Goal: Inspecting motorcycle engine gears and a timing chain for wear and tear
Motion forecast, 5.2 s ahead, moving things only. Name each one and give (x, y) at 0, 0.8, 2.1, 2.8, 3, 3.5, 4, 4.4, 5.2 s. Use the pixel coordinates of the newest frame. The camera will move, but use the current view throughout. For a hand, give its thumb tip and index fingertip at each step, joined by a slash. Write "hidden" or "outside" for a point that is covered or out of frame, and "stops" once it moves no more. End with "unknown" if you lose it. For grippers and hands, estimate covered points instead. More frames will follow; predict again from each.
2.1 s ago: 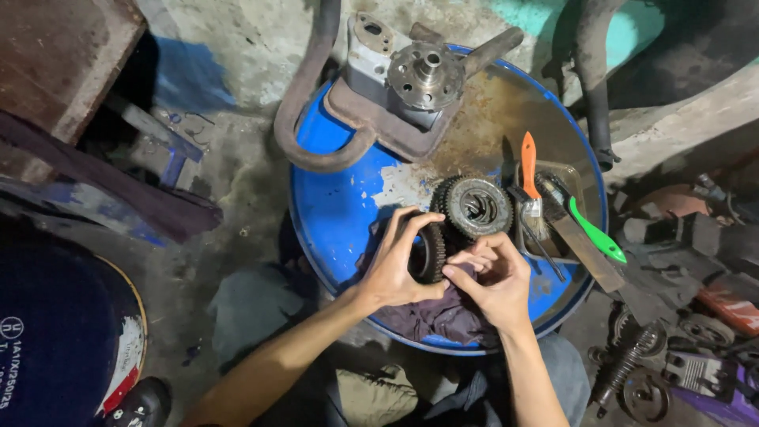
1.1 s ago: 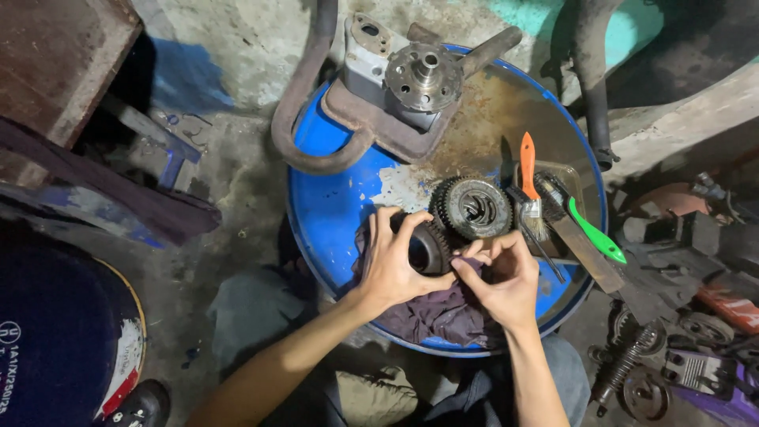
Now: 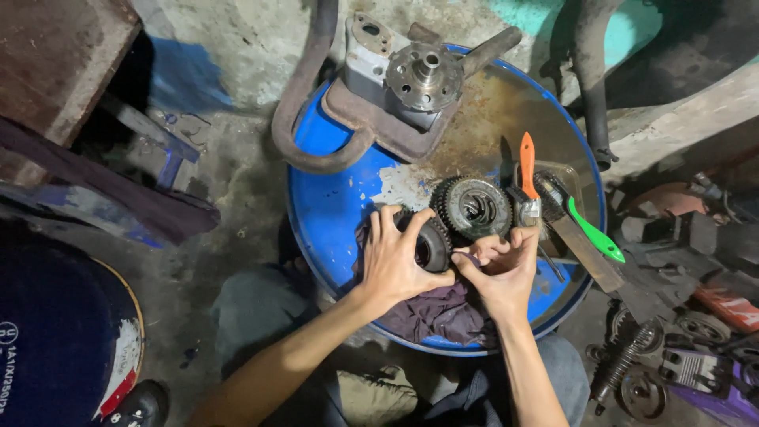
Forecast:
left hand: (450, 275)/(429, 213) (451, 273)/(427, 213) (453, 276)/(428, 218) (454, 278)/(432, 222) (454, 281)/(438, 223) (456, 285)/(443, 230) stops
right hand: (452, 257)/(511, 243) (455, 252)/(508, 246) (455, 255)/(507, 239) (462, 253)/(515, 239) (455, 258)/(510, 238) (462, 257)/(510, 241) (460, 263)/(508, 240) (461, 259)/(505, 240) (457, 259)/(499, 253)

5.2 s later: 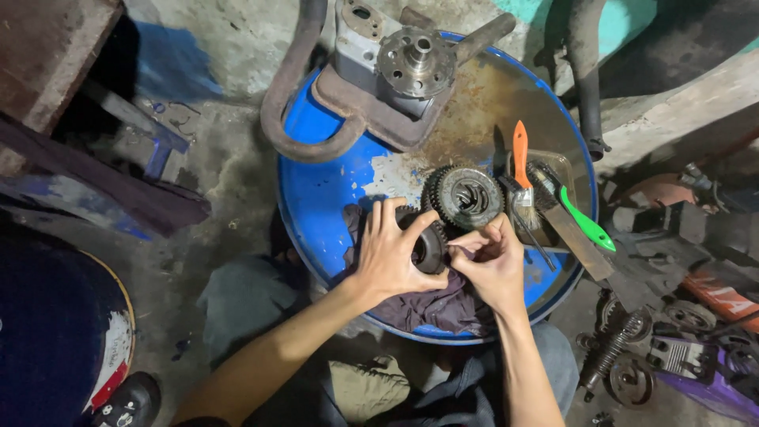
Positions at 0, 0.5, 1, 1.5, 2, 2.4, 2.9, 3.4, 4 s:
right hand: (449, 249)/(490, 242) (454, 248)/(487, 246) (453, 243)/(492, 236) (454, 249)/(500, 232) (450, 253)/(489, 237) (447, 249)/(483, 237) (455, 247)/(467, 239) (444, 248)/(446, 245) (445, 248)/(450, 239)

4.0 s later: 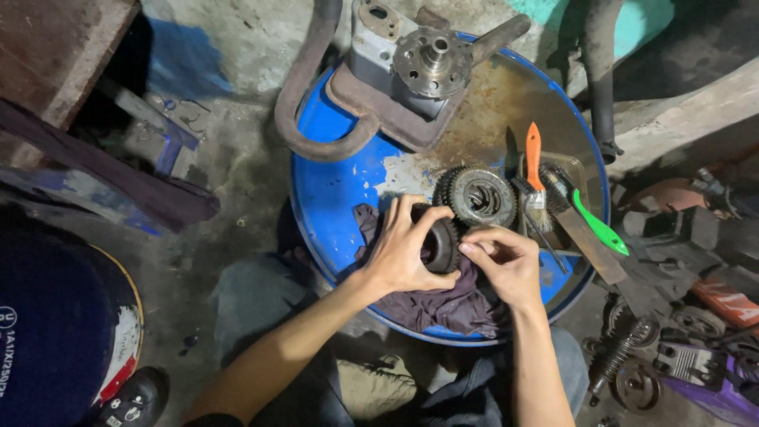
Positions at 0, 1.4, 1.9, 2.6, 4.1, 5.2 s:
left hand: (451, 275)/(448, 215) (448, 282)/(453, 224) (447, 281)/(450, 223) (448, 284)/(454, 225) (447, 285)/(453, 227) (448, 290)/(460, 230)
right hand: (458, 249)/(464, 240) (454, 256)/(454, 240) (468, 251)/(467, 239) (463, 252)/(476, 236) (460, 256)/(483, 224) (463, 256)/(484, 234)

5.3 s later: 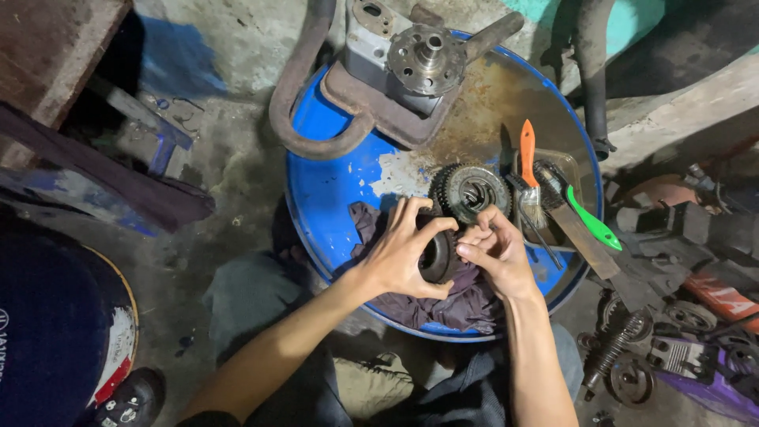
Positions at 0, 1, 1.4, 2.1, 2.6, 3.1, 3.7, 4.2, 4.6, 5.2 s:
right hand: (458, 250)/(482, 230) (460, 253)/(476, 236) (462, 257)/(483, 237) (467, 246)/(467, 238) (466, 255)/(468, 247) (468, 254)/(467, 245) (456, 257)/(464, 249) (461, 238)/(459, 238) (462, 241)/(458, 245) (458, 248)/(462, 245)

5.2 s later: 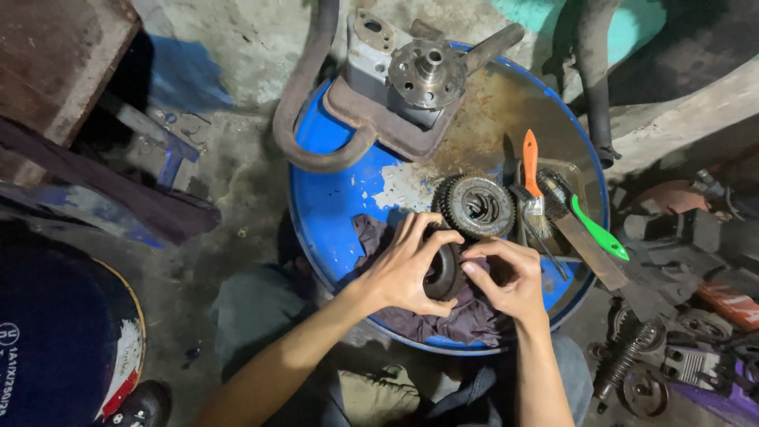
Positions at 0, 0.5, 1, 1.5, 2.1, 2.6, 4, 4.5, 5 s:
left hand: (447, 304)/(460, 239) (449, 302)/(460, 238) (448, 303)/(461, 243) (448, 306)/(463, 244) (449, 307)/(461, 246) (446, 310)/(461, 251) (448, 308)/(462, 256) (450, 302)/(457, 248) (450, 300)/(458, 246)
right hand: (461, 262)/(465, 259) (467, 254)/(463, 254) (463, 260)/(466, 257) (463, 257)/(467, 258) (465, 264)/(462, 253) (465, 273)/(465, 263) (462, 256)/(465, 249) (460, 253)/(463, 242) (459, 257)/(461, 253)

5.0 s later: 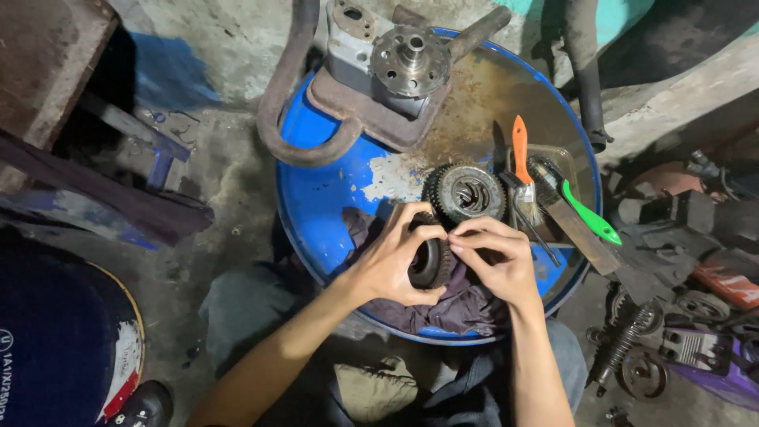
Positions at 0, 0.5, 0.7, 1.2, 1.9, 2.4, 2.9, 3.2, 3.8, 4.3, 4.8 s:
left hand: (441, 290)/(446, 235) (438, 286)/(442, 227) (437, 286)/(439, 225) (438, 286)/(442, 227) (438, 284)/(437, 229) (437, 290)/(434, 228) (434, 292)/(433, 228) (432, 291)/(433, 227) (431, 289)/(429, 225) (435, 292)/(439, 218) (448, 282)/(445, 224)
right hand: (448, 246)/(449, 243) (449, 231)/(444, 235) (449, 233)/(444, 235) (449, 233)/(446, 233) (455, 231)/(443, 229) (443, 240)/(438, 235) (450, 241)/(448, 244) (451, 241)/(449, 245) (450, 235)/(451, 240) (453, 239)/(454, 230) (454, 242)/(450, 237)

